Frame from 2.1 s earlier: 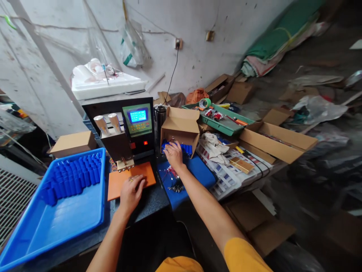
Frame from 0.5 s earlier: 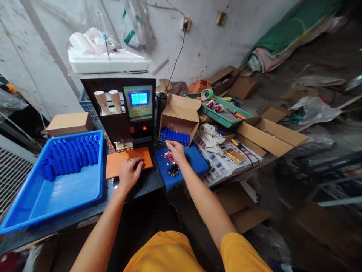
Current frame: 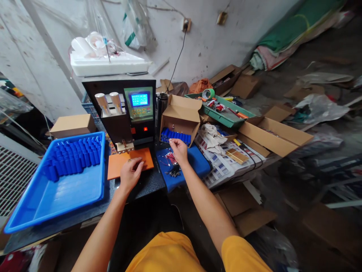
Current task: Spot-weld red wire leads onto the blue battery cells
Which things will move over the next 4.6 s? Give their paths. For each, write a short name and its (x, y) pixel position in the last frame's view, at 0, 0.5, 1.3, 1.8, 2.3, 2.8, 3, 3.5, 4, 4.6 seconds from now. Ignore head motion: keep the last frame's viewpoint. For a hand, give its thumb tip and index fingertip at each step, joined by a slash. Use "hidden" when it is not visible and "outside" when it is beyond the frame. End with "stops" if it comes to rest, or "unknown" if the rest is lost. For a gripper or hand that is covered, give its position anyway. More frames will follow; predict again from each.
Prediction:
blue battery cell: hidden hidden hidden hidden hidden (60, 167) (66, 173) (117, 164) (123, 165) (127, 153)
red and black wire lead: (170, 143) (160, 156) (132, 159) (127, 158) (128, 158) (130, 158) (130, 158) (133, 158) (136, 157) (133, 155)
left hand: (143, 162)/(142, 160) (149, 164)/(148, 160) (133, 162)/(136, 164) (101, 166)/(102, 164) (57, 170)/(53, 167) (63, 168)/(62, 163) (77, 165)/(75, 165) (116, 167)/(117, 161) (122, 163)/(125, 158) (131, 155)/(132, 155)
right hand: (170, 140)/(170, 142) (166, 141)/(166, 144) (133, 158)/(135, 160) (126, 159)/(130, 160) (127, 156)/(132, 158) (130, 153)/(133, 155) (130, 154)/(134, 156) (135, 155)/(136, 157) (135, 152)/(137, 157) (132, 150)/(135, 154)

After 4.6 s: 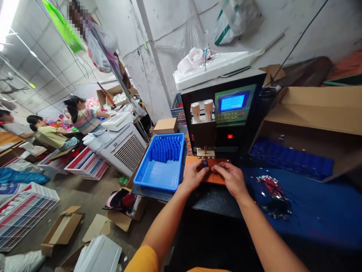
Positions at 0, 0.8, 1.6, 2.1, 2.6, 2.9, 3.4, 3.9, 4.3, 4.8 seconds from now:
red and black wire lead: (212, 168) (217, 169) (209, 163) (209, 164) (209, 163) (209, 166) (210, 166) (213, 173) (212, 174) (208, 175)
right hand: (213, 163)/(214, 168) (223, 164)/(223, 167) (210, 161)/(209, 163) (209, 161)/(208, 163) (209, 161)/(208, 163) (208, 164)/(209, 167) (209, 163)/(214, 169) (212, 163)/(217, 170) (214, 163)/(217, 171) (207, 173)/(208, 176)

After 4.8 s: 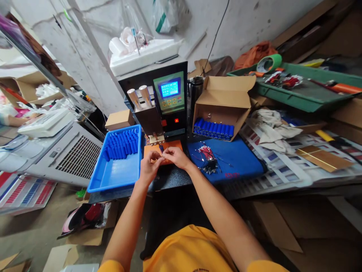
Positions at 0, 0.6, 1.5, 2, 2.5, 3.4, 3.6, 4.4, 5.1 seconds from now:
blue battery cell: (161, 148) (164, 152) (159, 149) (159, 149) (160, 149) (159, 149) (159, 149) (177, 148) (207, 128)
red and black wire lead: (162, 156) (169, 153) (166, 150) (164, 147) (162, 146) (161, 147) (161, 146) hidden hidden
left hand: (163, 157)/(160, 156) (166, 160)/(166, 150) (162, 152)/(163, 151) (161, 151)/(163, 148) (161, 152)/(163, 148) (161, 151)/(162, 147) (161, 151)/(163, 147) (165, 157)/(164, 150) (167, 158)/(167, 154)
right hand: (161, 154)/(163, 157) (166, 145)/(170, 150) (166, 144)/(170, 149) (163, 143)/(164, 148) (161, 144)/(163, 149) (161, 144)/(163, 148) (160, 145)/(162, 147) (174, 148)/(172, 145) (203, 129)/(201, 126)

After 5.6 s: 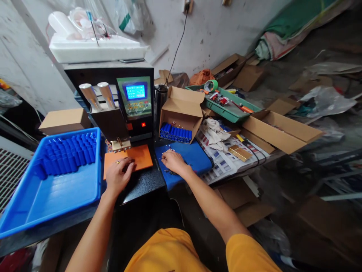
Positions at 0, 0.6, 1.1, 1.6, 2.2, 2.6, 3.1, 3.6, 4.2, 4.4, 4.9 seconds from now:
blue battery cell: hidden hidden hidden hidden hidden hidden (73, 160) (117, 155) (123, 155) stops
red and black wire lead: hidden hidden (162, 160) (143, 168) (131, 169) (124, 159) (125, 159) (130, 158) (131, 152) (128, 152) (128, 150)
left hand: (133, 163)/(132, 160) (132, 163)/(132, 160) (136, 165)/(137, 159) (139, 170)/(140, 170) (132, 168)/(131, 172) (85, 159)/(84, 155) (76, 162)/(75, 156) (124, 157)/(120, 151) (130, 156)/(130, 152) stops
right hand: (163, 159)/(162, 159) (165, 158)/(164, 160) (160, 157)/(161, 160) (147, 169)/(149, 172) (131, 168)/(133, 169) (129, 154)/(131, 156) (131, 154)/(132, 156) (133, 156)/(135, 159) (131, 150)/(133, 152) (129, 150)/(129, 152) (129, 150)/(128, 151)

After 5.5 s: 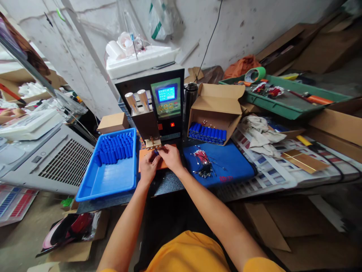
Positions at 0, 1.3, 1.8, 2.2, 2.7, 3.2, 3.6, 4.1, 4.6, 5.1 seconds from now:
red and black wire lead: (158, 149) (160, 154) (157, 162) (159, 161) (159, 162) (166, 156) (165, 154) (163, 153) (159, 150) (159, 150)
left hand: (160, 155)/(159, 150) (162, 158)/(158, 149) (152, 168)/(153, 164) (154, 164)/(153, 164) (156, 165)/(157, 162) (160, 162)/(161, 153) (158, 157)/(157, 160) (159, 155)/(160, 155) stops
right hand: (158, 149)/(158, 151) (161, 153)/(163, 158) (161, 153)/(164, 157) (161, 155)/(163, 160) (159, 159)/(162, 162) (167, 153)/(170, 158) (167, 151)/(170, 156) (165, 149)/(168, 154) (160, 147)/(161, 152) (160, 149)/(161, 153)

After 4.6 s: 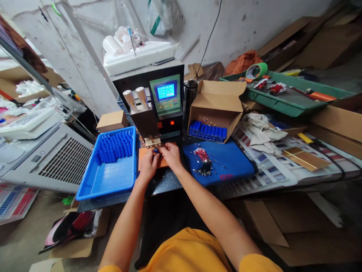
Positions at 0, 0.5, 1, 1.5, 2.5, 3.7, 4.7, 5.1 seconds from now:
blue battery cell: (156, 151) (156, 151) (155, 151) (155, 151) (159, 154) (209, 134) hidden hidden
left hand: (158, 154)/(158, 153) (158, 154)/(158, 153) (157, 154)/(158, 153) (156, 154)/(158, 153) (159, 156)/(160, 152) (163, 160)/(163, 158) stops
right hand: (159, 146)/(161, 150) (160, 147)/(160, 151) (158, 147)/(159, 151) (158, 147)/(159, 151) (159, 154)/(159, 151) (209, 133)/(204, 129) (198, 146)/(197, 143) (206, 140)/(206, 143)

